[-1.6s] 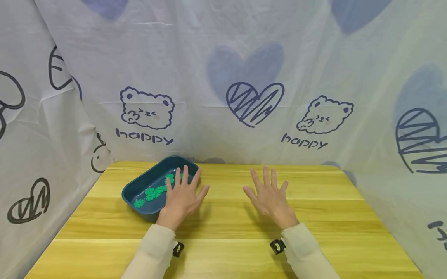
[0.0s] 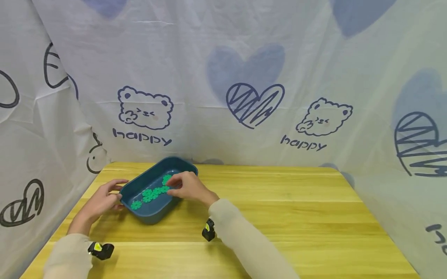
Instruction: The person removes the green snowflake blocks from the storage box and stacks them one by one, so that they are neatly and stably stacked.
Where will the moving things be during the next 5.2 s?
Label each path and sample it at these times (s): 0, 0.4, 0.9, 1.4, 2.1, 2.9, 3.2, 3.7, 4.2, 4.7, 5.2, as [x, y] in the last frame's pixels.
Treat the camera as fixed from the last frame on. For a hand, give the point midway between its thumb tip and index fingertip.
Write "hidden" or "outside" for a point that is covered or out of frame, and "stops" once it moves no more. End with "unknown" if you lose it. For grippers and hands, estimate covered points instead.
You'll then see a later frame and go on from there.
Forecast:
green snowflake block: [136, 205] [136, 205] [136, 205] [136, 205] [138, 208] [139, 205] [141, 200] [159, 193] [177, 190] [197, 186] [221, 191]
right hand: [169, 187] [152, 191] [141, 196] [138, 203] [141, 203] [142, 201] [146, 197] [163, 192] [179, 189] [198, 185] [220, 190]

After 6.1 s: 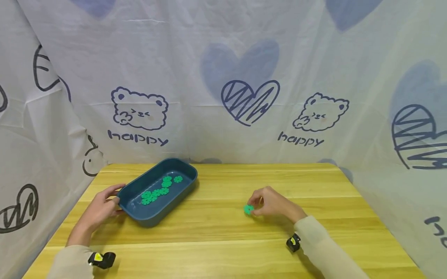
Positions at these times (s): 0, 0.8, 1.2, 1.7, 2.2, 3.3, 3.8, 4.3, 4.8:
right hand: [247, 206] [250, 212] [250, 213] [251, 213] [250, 214] [185, 187] [168, 187] [162, 189] [164, 189]

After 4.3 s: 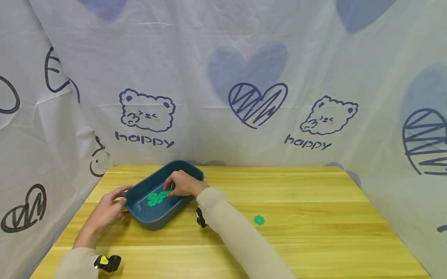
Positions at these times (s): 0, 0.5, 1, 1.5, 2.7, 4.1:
green snowflake block: [168, 194] [168, 194] [168, 194] [173, 185] [235, 200] [259, 218]
right hand: [168, 190] [170, 191] [169, 191] [174, 183] [232, 198] [256, 216]

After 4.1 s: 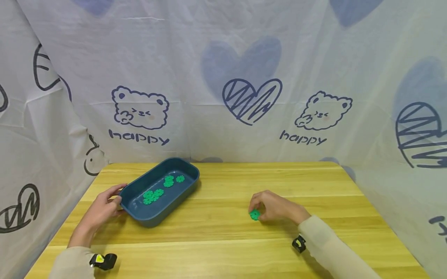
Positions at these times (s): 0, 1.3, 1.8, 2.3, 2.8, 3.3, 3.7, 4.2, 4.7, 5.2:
right hand: [252, 212] [251, 213] [249, 212] [224, 191] [190, 181] [172, 179] [169, 182] [160, 189] stops

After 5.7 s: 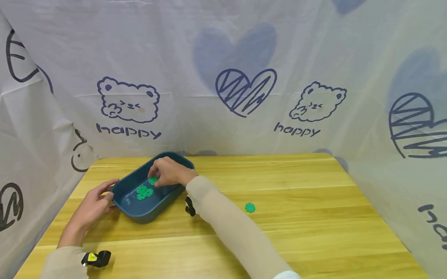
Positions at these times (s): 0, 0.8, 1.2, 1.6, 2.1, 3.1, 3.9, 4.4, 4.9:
green snowflake block: [153, 181] [174, 180] [194, 183] [214, 184] [234, 186] [249, 203] [249, 206] stops
right hand: [154, 180] [174, 179] [193, 182] [211, 184] [231, 187] [245, 201] stops

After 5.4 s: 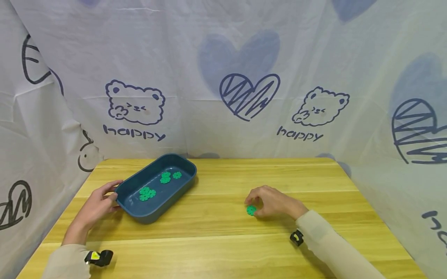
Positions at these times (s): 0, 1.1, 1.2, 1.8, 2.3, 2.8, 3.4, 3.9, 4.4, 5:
right hand: [247, 207] [245, 209] [245, 208] [247, 206] [229, 189] [200, 178] [176, 174] [171, 175] stops

